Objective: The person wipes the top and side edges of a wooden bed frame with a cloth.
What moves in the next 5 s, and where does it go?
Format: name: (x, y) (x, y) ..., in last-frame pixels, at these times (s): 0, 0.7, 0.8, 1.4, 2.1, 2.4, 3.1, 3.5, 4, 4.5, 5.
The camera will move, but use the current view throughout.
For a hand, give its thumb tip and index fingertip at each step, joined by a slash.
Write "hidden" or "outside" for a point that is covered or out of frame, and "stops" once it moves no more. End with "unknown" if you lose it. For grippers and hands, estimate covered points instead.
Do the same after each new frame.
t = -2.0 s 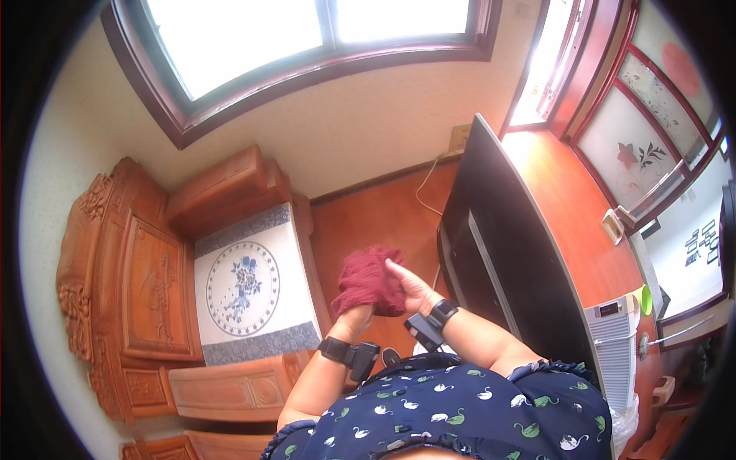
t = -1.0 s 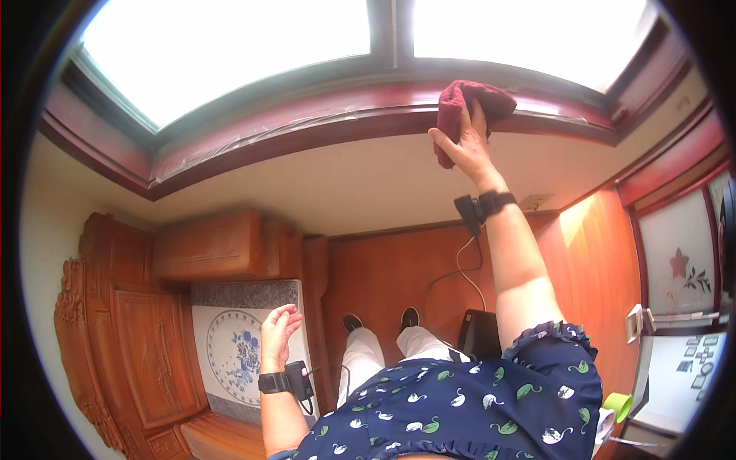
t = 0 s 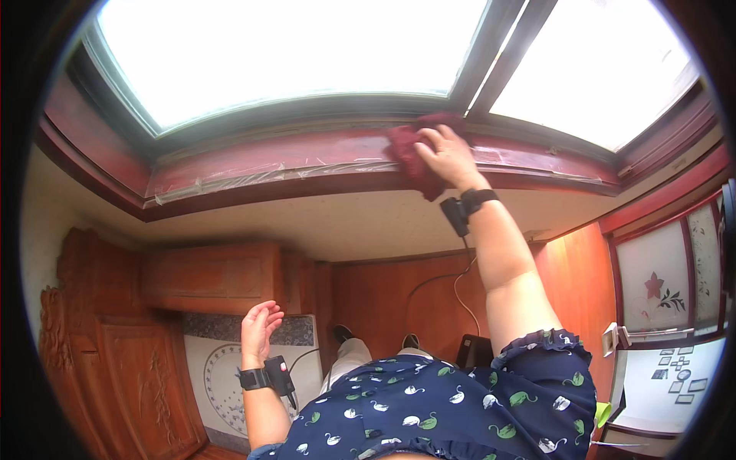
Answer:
dark red cleaning cloth: (425, 149) (334, 142) (281, 146) (176, 156) (163, 171) (159, 165) (145, 165) hidden (145, 173) (61, 110) (139, 184)
left hand: (265, 307)/(272, 303) (255, 316)/(262, 312) (250, 321)/(257, 316) (235, 358)/(238, 351) (232, 350)/(236, 343) (226, 341)/(231, 335) (215, 347)/(220, 341) (212, 356)/(214, 348) (210, 354)/(215, 348) (195, 328)/(198, 321) (197, 333)/(200, 326)
right hand: (420, 147)/(423, 133) (313, 156)/(316, 136) (259, 167)/(262, 147) (164, 181)/(166, 164) (163, 181)/(159, 168) (154, 151)/(154, 134) (138, 143)/(142, 140) unknown

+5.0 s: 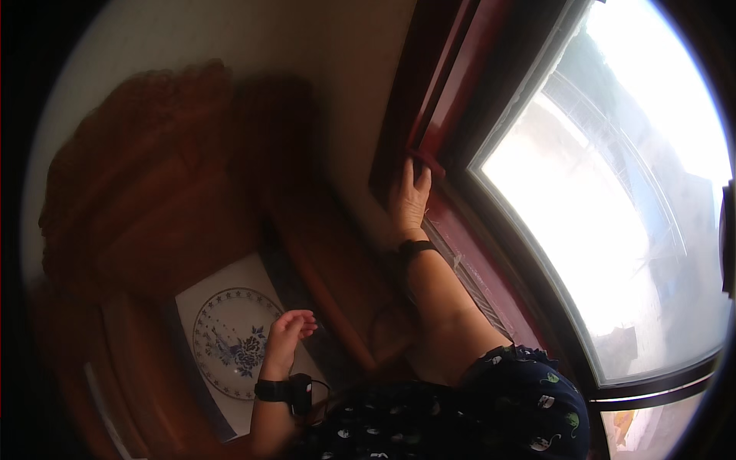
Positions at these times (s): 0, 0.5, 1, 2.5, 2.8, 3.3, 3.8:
dark red cleaning cloth: (412, 172) (392, 62) (380, 179) (395, 234) (442, 242) (514, 359) (474, 295)
left hand: (301, 315)/(309, 312) (299, 320)/(309, 318) (286, 340)/(294, 337) (306, 337)/(315, 336) (322, 337)/(331, 337) (326, 346)/(334, 347) (345, 351)/(351, 350)
right hand: (401, 174)/(413, 150) (396, 86)/(377, 62) (382, 204)/(379, 192) (389, 250)/(385, 230) (431, 274)/(427, 257) (503, 377)/(502, 366) (459, 326)/(457, 309)

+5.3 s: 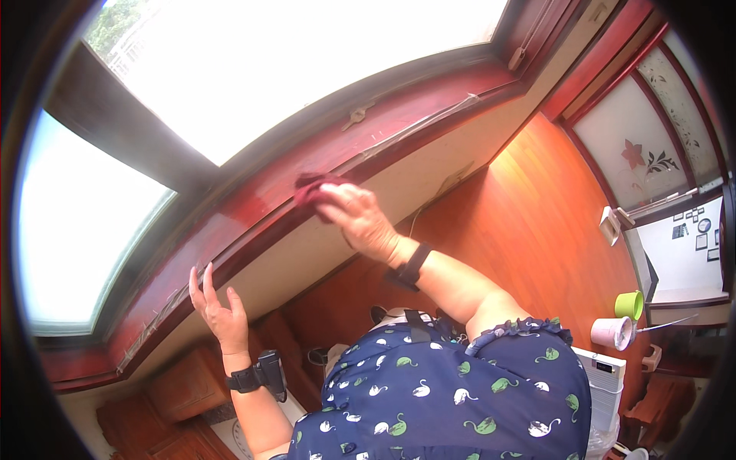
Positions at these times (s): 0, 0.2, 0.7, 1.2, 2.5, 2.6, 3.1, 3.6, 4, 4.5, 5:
dark red cleaning cloth: (320, 193) (425, 120) (485, 113) (465, 154) (208, 253) (189, 266) (171, 360) (200, 360) (170, 373) (203, 345) (196, 367)
left hand: (227, 291)/(207, 266) (238, 288)/(210, 253) (246, 286)/(209, 251) (248, 283)/(210, 246) (251, 433)/(224, 429) (256, 445)/(233, 442) (265, 458)/(254, 455) (258, 446)/(248, 443) (279, 457)/(273, 456) (274, 449)/(266, 446) (282, 454)/(276, 450)
right hand: (342, 221)/(322, 205) (444, 144)/(427, 121) (484, 106)/(496, 96) (479, 140)/(489, 138) (205, 235)/(193, 237) (181, 254)/(173, 260) (163, 360)/(155, 342) (219, 371)/(200, 367) (182, 379)/(171, 376) (224, 346)/(206, 349) (217, 368)/(195, 360)

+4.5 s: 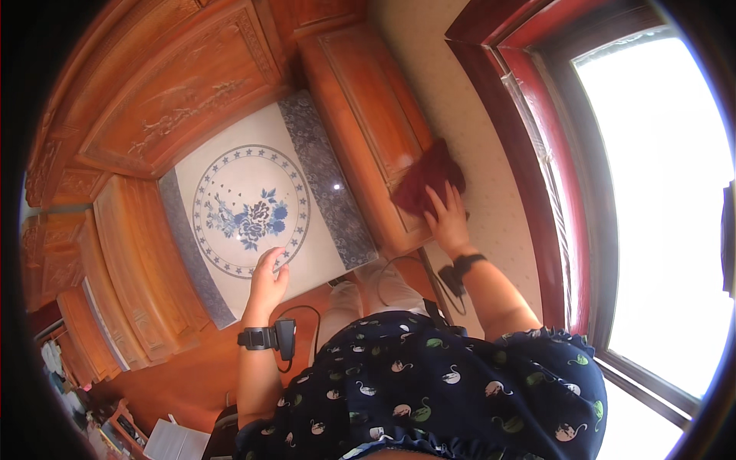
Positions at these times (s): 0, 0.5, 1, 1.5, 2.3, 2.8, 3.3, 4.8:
dark red cleaning cloth: (428, 181) (428, 199) (402, 187) (357, 111) (326, 66) (390, 207) (409, 216) (346, 58)
left hand: (283, 266)/(281, 249) (276, 277)/(276, 261) (273, 279)/(270, 265) (273, 270)/(268, 257) (280, 283)/(275, 274) (288, 267)/(286, 253) (302, 251)/(304, 234) (379, 129)/(325, 102)
right hand: (426, 213)/(426, 187) (430, 241)/(442, 207) (387, 227)/(372, 203) (348, 105)/(345, 95) (339, 82)/(319, 71) (412, 235)/(384, 221) (448, 204)/(429, 199) (336, 56)/(355, 31)

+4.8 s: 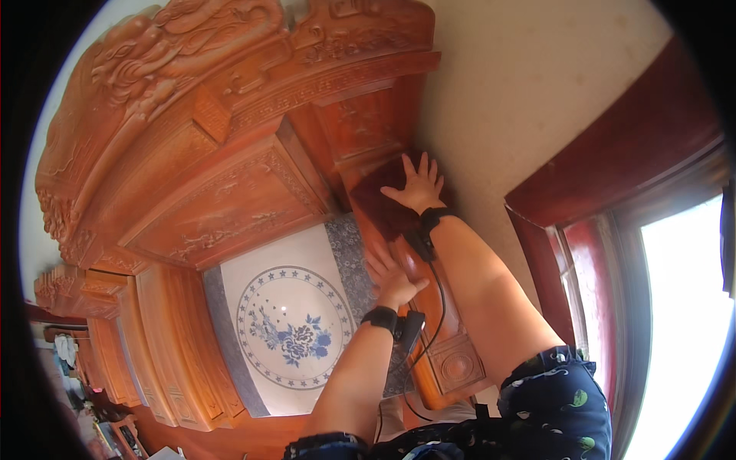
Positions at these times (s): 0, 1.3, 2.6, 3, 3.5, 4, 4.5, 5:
dark red cleaning cloth: (397, 195) outside (433, 16) (411, 56) (357, 9) (326, 19) (338, 54) (406, 83)
right hand: (386, 193)/(406, 159) (363, 19)/outside (436, 7)/(440, 8) (417, 62)/(429, 28) (369, 2)/outside (314, 32)/(300, 8) (337, 75)/(323, 57) (406, 78)/(422, 63)

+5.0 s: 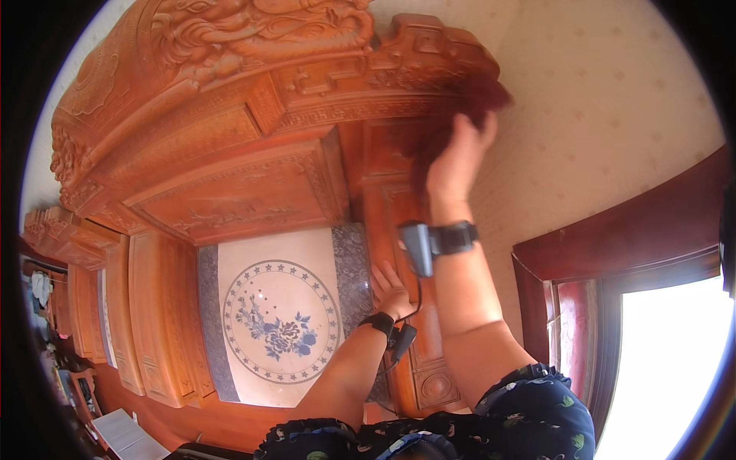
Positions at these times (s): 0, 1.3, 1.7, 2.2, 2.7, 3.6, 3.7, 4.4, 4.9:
dark red cleaning cloth: (458, 121) (388, 169) (381, 201) (443, 189) (373, 199) (414, 419) (412, 437) (440, 376) (458, 391)
left hand: (420, 305)/(381, 264) (422, 306)/(383, 263) (420, 306)/(381, 263) (428, 304)/(390, 262) (426, 304)/(393, 260) (321, 374)/(326, 368) (320, 377)/(326, 370) (357, 392)/(363, 382) (405, 391)/(416, 353)
right hand: (460, 118)/(476, 105) (394, 179)/(381, 167) (379, 234)/(362, 222) (443, 194)/(440, 181) (377, 220)/(366, 211) (421, 435)/(413, 427) (421, 441)/(414, 435) (438, 393)/(441, 383) (457, 398)/(467, 389)

